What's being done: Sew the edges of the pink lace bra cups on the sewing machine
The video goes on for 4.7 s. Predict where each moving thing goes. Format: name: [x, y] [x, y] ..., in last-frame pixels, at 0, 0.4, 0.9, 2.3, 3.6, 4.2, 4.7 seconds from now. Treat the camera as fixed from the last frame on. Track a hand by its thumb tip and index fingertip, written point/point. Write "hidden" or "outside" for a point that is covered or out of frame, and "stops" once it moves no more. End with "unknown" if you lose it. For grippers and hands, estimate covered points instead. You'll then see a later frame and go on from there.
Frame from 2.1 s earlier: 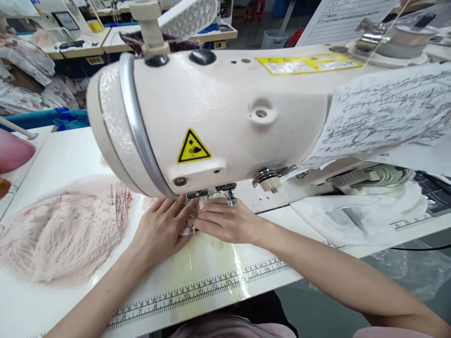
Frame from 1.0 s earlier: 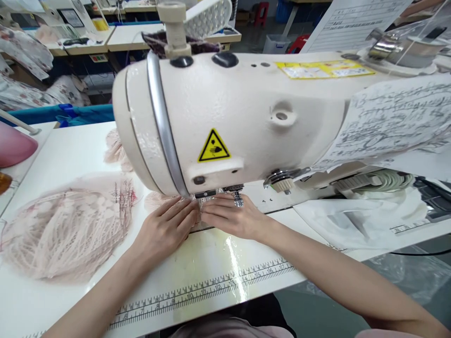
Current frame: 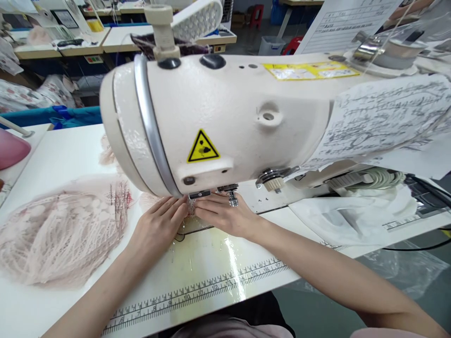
pink lace bra cup: [173, 205] [169, 203] [165, 201] [163, 199] [156, 200] stops
pink lace bra cup: [61, 236] [61, 236] [61, 236] [61, 236] [55, 232] outside [105, 305]
left hand: [181, 213]/[188, 207] [181, 213]/[190, 204] [189, 215]/[196, 201] [194, 214]/[191, 195] [83, 232]/[90, 235] outside [101, 238]/[122, 228]
right hand: [207, 204]/[196, 210] [210, 201]/[200, 204] [216, 196]/[200, 194] [197, 209]/[192, 193] [207, 199]/[201, 197] [207, 201]/[201, 197] [209, 195]/[203, 194]

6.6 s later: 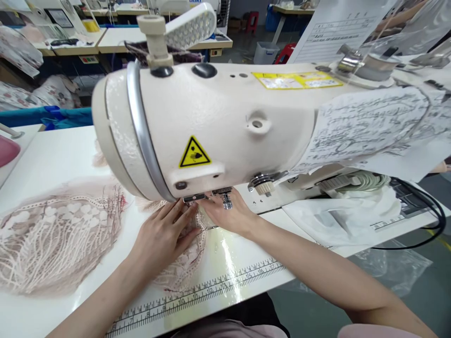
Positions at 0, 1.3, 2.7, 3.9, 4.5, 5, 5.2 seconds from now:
pink lace bra cup: [182, 250] [183, 232] [180, 225] [177, 220] [176, 217] stops
left hand: [197, 230]/[196, 204] [187, 251]/[185, 239] [187, 230]/[195, 209] [191, 229]/[198, 214] [171, 223]/[185, 217] [175, 221]/[188, 209] [180, 221]/[188, 208]
right hand: [206, 201]/[195, 197] [202, 235]/[206, 236] [198, 226]/[195, 229] [210, 208]/[198, 215] [197, 219]/[191, 225] [203, 208]/[197, 215] [205, 205]/[197, 212]

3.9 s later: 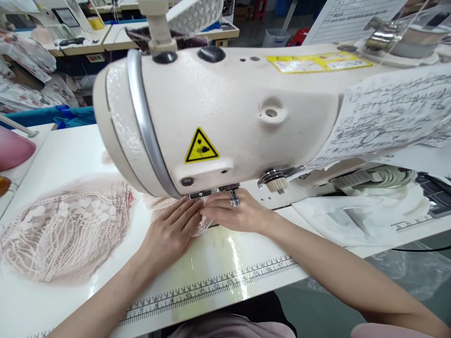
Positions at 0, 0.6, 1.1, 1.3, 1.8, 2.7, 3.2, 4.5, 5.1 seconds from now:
pink lace bra cup: [183, 216] [182, 213] [181, 211] [181, 211] [180, 209] [180, 208] [179, 207] [174, 203] [171, 202]
left hand: [197, 225]/[204, 210] [177, 219]/[191, 213] [181, 217]/[194, 205] [186, 217]/[194, 205] [191, 218]/[198, 199] [184, 216]/[198, 205] [184, 217]/[194, 202] [194, 216]/[196, 199] [192, 219]/[201, 204]
right hand: [216, 204]/[204, 211] [202, 215]/[197, 221] [209, 205]/[203, 211] [211, 201]/[203, 209] [210, 200]/[203, 203] [210, 203]/[198, 204] [202, 208]/[198, 215] [209, 196]/[209, 204] unknown

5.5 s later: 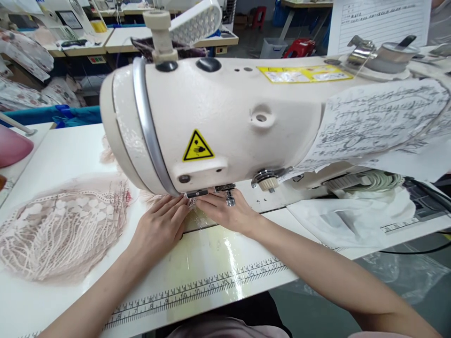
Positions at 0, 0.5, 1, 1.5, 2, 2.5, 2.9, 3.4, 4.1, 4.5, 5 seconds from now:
pink lace bra cup: [169, 201] [177, 207] [178, 207] [180, 209] [179, 208] [176, 206] [176, 203] [170, 201] [162, 199] [157, 198] [156, 198]
left hand: [185, 214]/[192, 207] [180, 218]/[189, 215] [187, 222]/[198, 203] [187, 223]/[197, 202] [187, 219]/[194, 198] [188, 216]/[194, 197] [188, 216]/[194, 199] [188, 215]/[196, 199] [183, 212]/[189, 200] stops
right hand: [209, 199]/[202, 203] [197, 215]/[196, 217] [207, 208]/[199, 218] [200, 212]/[197, 220] [198, 209]/[196, 217] unknown

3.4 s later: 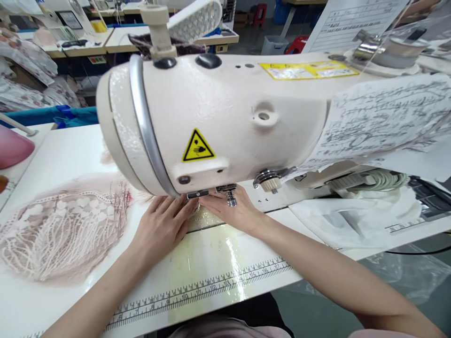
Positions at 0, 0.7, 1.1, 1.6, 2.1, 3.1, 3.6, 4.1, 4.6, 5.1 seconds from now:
pink lace bra cup: [171, 201] [162, 199] [157, 198] [156, 198] [156, 198] [155, 197] [153, 197] [152, 195] [150, 194] [163, 193]
left hand: [189, 215]/[197, 199] [183, 212]/[190, 200] [186, 216]/[193, 201] [185, 216]/[193, 201] [185, 216]/[195, 200] [186, 214]/[194, 198] [185, 213]/[192, 196] [184, 213]/[192, 195] [174, 181]/[178, 178] [80, 241]/[86, 224]
right hand: [205, 200]/[203, 203] [196, 215]/[190, 199] [199, 212]/[193, 196] [199, 211]/[194, 196] [206, 204]/[197, 193] [205, 207]/[194, 195] [203, 205]/[195, 193] [205, 200]/[201, 194] [208, 204]/[199, 193] unknown

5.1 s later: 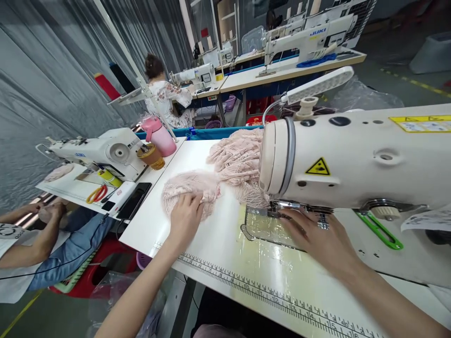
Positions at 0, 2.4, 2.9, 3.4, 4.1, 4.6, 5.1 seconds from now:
pink lace bra cup: [189, 193] hidden hidden [271, 246] [258, 243] [259, 241] [258, 238]

